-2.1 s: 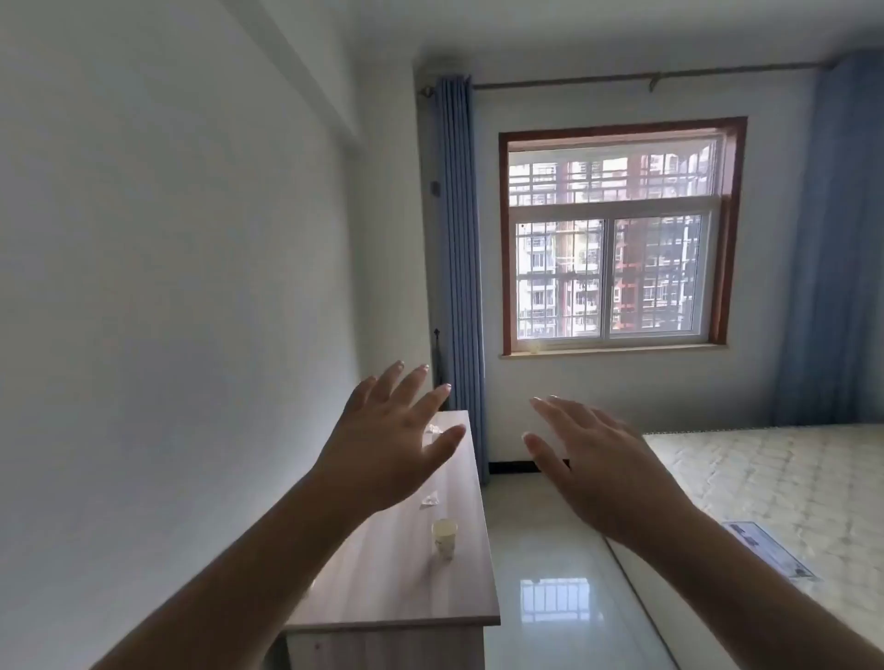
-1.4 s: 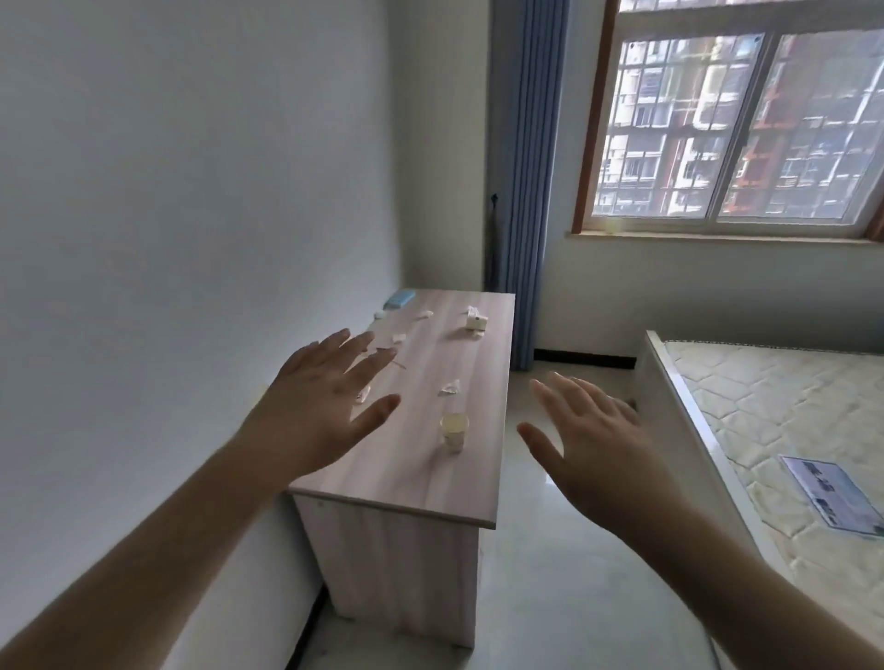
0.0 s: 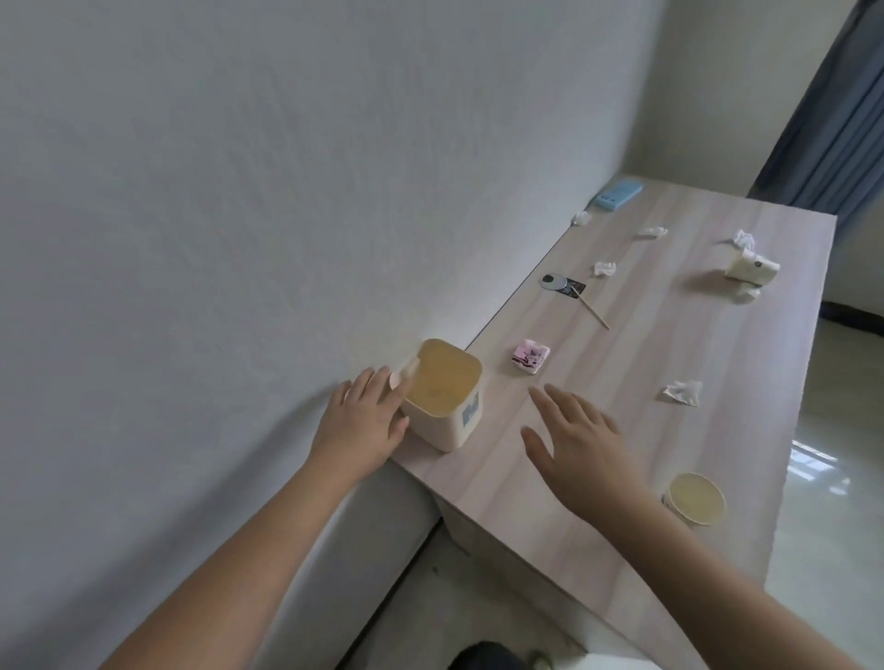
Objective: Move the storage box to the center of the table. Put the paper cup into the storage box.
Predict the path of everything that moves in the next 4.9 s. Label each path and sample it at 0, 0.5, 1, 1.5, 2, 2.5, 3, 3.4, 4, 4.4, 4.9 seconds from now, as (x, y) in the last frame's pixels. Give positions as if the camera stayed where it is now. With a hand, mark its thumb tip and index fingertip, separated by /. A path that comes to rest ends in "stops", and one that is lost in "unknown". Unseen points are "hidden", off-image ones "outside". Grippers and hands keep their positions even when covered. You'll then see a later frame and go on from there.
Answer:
cream plastic storage box: (442, 394) (442, 394) (442, 387) (464, 398) (513, 425) (557, 438) (595, 447) (603, 453) (603, 440) (614, 449) (576, 444)
paper cup: (691, 503) (691, 503) (691, 503) (691, 503) (691, 503) (691, 503) (691, 503) (690, 497) (666, 461) (625, 474) (588, 472)
left hand: (404, 416)/(405, 373) (412, 415)/(406, 394) (407, 413)/(408, 398) (427, 395)/(411, 363) (474, 406)/(466, 400) (523, 410)/(522, 418) (573, 413)/(562, 424) (578, 426)/(567, 436) (594, 423)/(576, 438) (603, 426)/(579, 437) (558, 417)/(537, 432)
right hand: (525, 425)/(532, 384) (467, 392)/(482, 364) (467, 394)/(480, 357) (496, 409)/(500, 376) (547, 435)/(558, 392) (620, 446)/(619, 446) (673, 495)/(732, 466) (678, 509)/(708, 473) (653, 480)/(685, 416) (623, 490)/(645, 452) (658, 416)/(650, 417)

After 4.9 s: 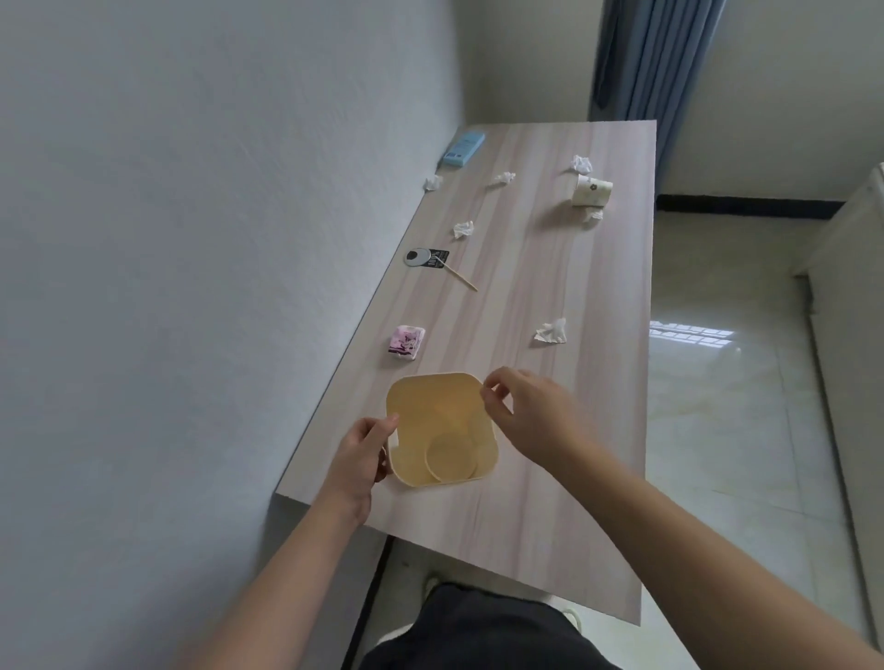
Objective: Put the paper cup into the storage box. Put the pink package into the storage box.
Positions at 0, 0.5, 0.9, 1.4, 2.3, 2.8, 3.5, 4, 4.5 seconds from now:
cream plastic storage box: (442, 428) (357, 402) (328, 374) (328, 367) (371, 372) (402, 406) (557, 470) outside outside
paper cup: (452, 456) (363, 425) (331, 393) (332, 384) (371, 391) (432, 428) (557, 504) outside outside
pink package: (406, 341) (406, 341) (406, 341) (402, 341) (392, 339) (453, 379) (562, 450) outside outside
left hand: (399, 416)/(396, 433) (317, 396)/(316, 415) (293, 368)/(286, 388) (288, 364)/(284, 382) (336, 362)/(335, 379) (366, 384)/(373, 404) (520, 437)/(502, 443) (865, 588)/(818, 591) outside
right hand: (486, 386)/(486, 386) (412, 346)/(416, 354) (389, 345)/(398, 322) (394, 370)/(403, 347) (398, 343)/(388, 334) (381, 414)/(377, 388) (635, 500)/(654, 446) outside outside

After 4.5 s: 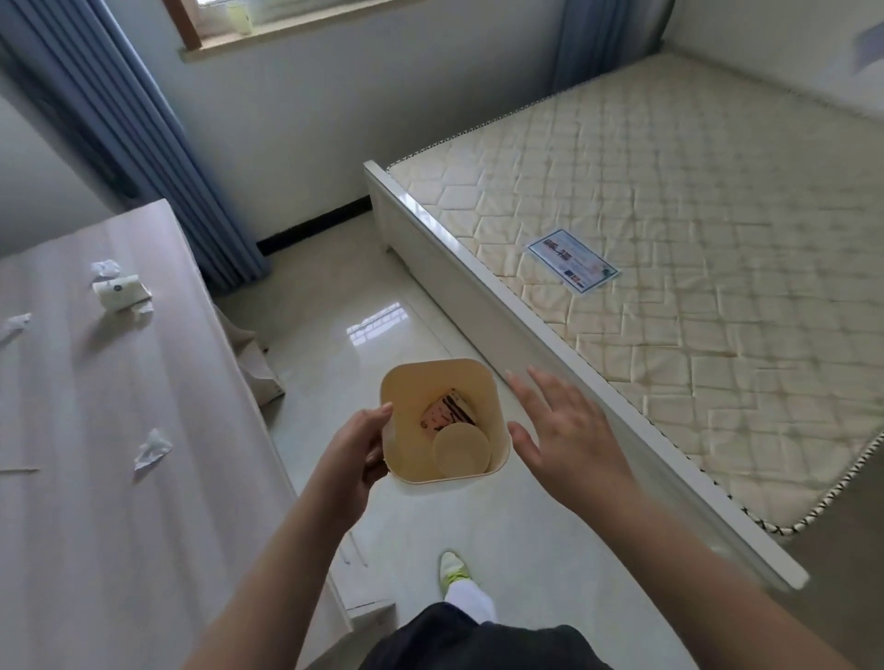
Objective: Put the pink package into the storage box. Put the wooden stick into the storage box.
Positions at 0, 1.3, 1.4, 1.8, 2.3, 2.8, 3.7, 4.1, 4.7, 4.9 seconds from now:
cream plastic storage box: (443, 421) (312, 286) (292, 291) (147, 360) (38, 460) (58, 488) (60, 439) (27, 391) (20, 414) (17, 429)
paper cup: (460, 450) (335, 295) (315, 299) (178, 356) (75, 445) (91, 464) (89, 423) (74, 414) (50, 401) (47, 417)
pink package: (446, 410) (306, 288) (284, 293) (137, 357) (28, 464) (48, 500) (52, 457) (34, 448) (5, 433) (5, 448)
crumpled white tissue: (152, 449) (152, 449) (152, 449) (152, 449) (152, 449) (152, 449) outside hidden hidden hidden
left hand: (392, 411)/(395, 424) (275, 290)/(282, 314) (252, 294)/(257, 325) (94, 384)/(120, 409) outside/(28, 520) (34, 536)/(58, 534) (31, 473)/(70, 486) (1, 412)/(42, 431) outside/(32, 468) outside/(26, 486)
right hand: (512, 421)/(512, 372) (352, 237)/(332, 210) (326, 243)/(302, 217) (162, 299)/(110, 275) (91, 383)/(28, 379) (115, 436)/(86, 456) outside (30, 399)/(40, 414) outside outside

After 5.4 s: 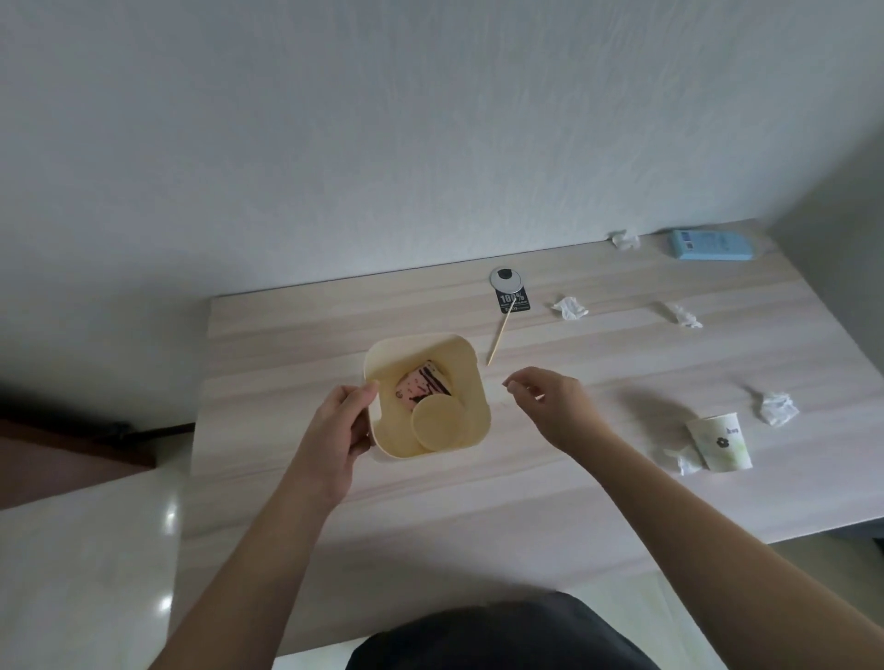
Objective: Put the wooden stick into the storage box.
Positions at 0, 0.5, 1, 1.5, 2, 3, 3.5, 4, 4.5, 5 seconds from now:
cream plastic storage box: (427, 395) (431, 362) (431, 344) (433, 363) (422, 396) (391, 415) (387, 425) (407, 443) (477, 469) (652, 497)
paper cup: (438, 421) (444, 382) (448, 365) (447, 384) (430, 420) (387, 443) (384, 454) (413, 474) (479, 502) (654, 531)
pink package: (421, 383) (426, 349) (428, 336) (426, 354) (408, 385) (376, 402) (374, 411) (396, 429) (463, 455) (646, 482)
thin wooden stick: (500, 333) (500, 333) (502, 332) (522, 358) (514, 309) hidden hidden hidden hidden hidden
left hand: (375, 387)/(366, 406) (380, 360)/(374, 376) (384, 345)/(376, 366) (388, 362)/(377, 386) (374, 393)/(368, 410) (342, 414)/(337, 429) (335, 421)/(332, 434) (361, 427)/(350, 443) (430, 452)/(413, 458) (613, 466)/(583, 477)
right hand: (513, 387)/(505, 390) (509, 342)/(504, 348) (504, 339)/(511, 332) (529, 363)/(526, 358) (502, 328)/(505, 320) (404, 444)/(389, 443) (402, 460)/(385, 453) (437, 480)/(426, 446) (528, 507)/(524, 466) (739, 552)/(737, 507)

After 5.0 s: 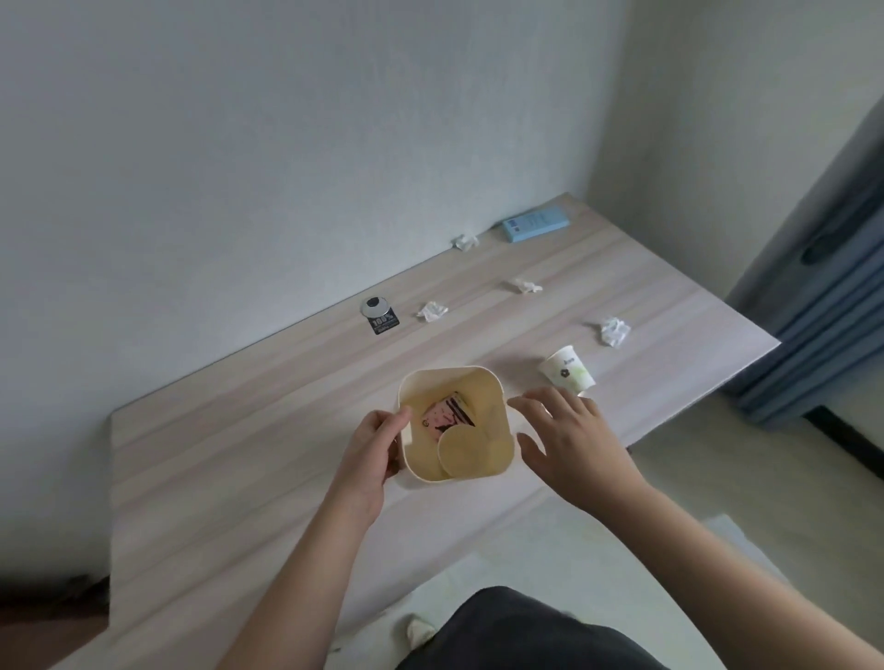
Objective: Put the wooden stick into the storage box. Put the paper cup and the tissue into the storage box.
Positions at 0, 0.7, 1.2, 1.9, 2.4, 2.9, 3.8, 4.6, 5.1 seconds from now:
cream plastic storage box: (454, 424) (494, 413) (480, 386) (501, 351) (503, 341) (487, 341) (476, 352) (474, 373) (458, 387)
paper cup: (463, 450) (503, 438) (489, 406) (513, 369) (514, 357) (492, 365) hidden hidden hidden
pink package: (446, 414) (487, 405) (473, 374) (492, 342) (493, 333) (469, 339) (462, 344) (456, 363) (443, 377)
paper cup with flower print: (568, 370) (568, 370) (568, 370) (560, 369) (578, 309) (506, 317) (483, 369) (478, 388) (469, 400)
left hand: (409, 410)/(400, 430) (454, 403)/(440, 418) (440, 373)/(429, 392) (460, 350)/(456, 361) (466, 338)/(457, 356) (454, 335)/(443, 356) (441, 350)/(433, 368) (438, 366)/(428, 382) (419, 386)/(416, 399)
right hand: (524, 440)/(517, 407) (576, 393)/(572, 367) (570, 376)/(575, 339) (550, 372)/(556, 346) (575, 316)/(589, 306) (522, 328)/(523, 334) (490, 363)/(481, 355) (504, 316)/(492, 313) (540, 412)/(530, 392)

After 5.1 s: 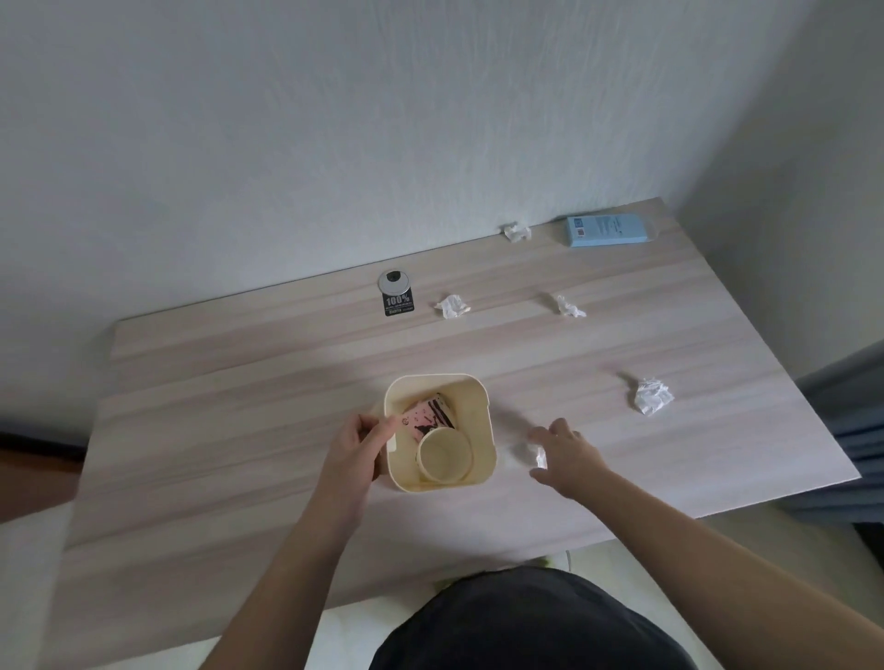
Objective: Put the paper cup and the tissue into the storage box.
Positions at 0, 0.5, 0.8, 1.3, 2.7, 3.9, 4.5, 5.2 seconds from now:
cream plastic storage box: (439, 432) (437, 416) (463, 421) (451, 402) (384, 347) (461, 358) (525, 388) (578, 407)
pink package: (427, 416) (426, 403) (448, 410) (435, 398) (378, 336) (453, 342) (501, 362) (570, 391)
paper cup with flower print: (445, 456) (449, 437) (472, 443) (460, 430) (398, 363) (473, 373) (533, 415) (589, 431)
crumpled white tissue: (537, 455) (544, 407) (513, 364) hidden hidden hidden hidden hidden
small twisted white tissue: (569, 308) (569, 308) (569, 308) (569, 308) (569, 308) (546, 318) (511, 377) hidden
left hand: (396, 420)/(388, 433) (387, 412)/(387, 427) (413, 418)/(410, 434) (409, 398)/(403, 414) (342, 348)/(342, 363) (418, 357)/(414, 370) (492, 382)/(480, 396) (532, 404)/(517, 419)
right hand: (534, 469)/(532, 439) (546, 408)/(543, 407) (515, 367)/(510, 362) (447, 393)/(427, 380) (463, 326)/(450, 317) (551, 317)/(546, 317) (523, 373)/(523, 361) (650, 357)/(636, 326)

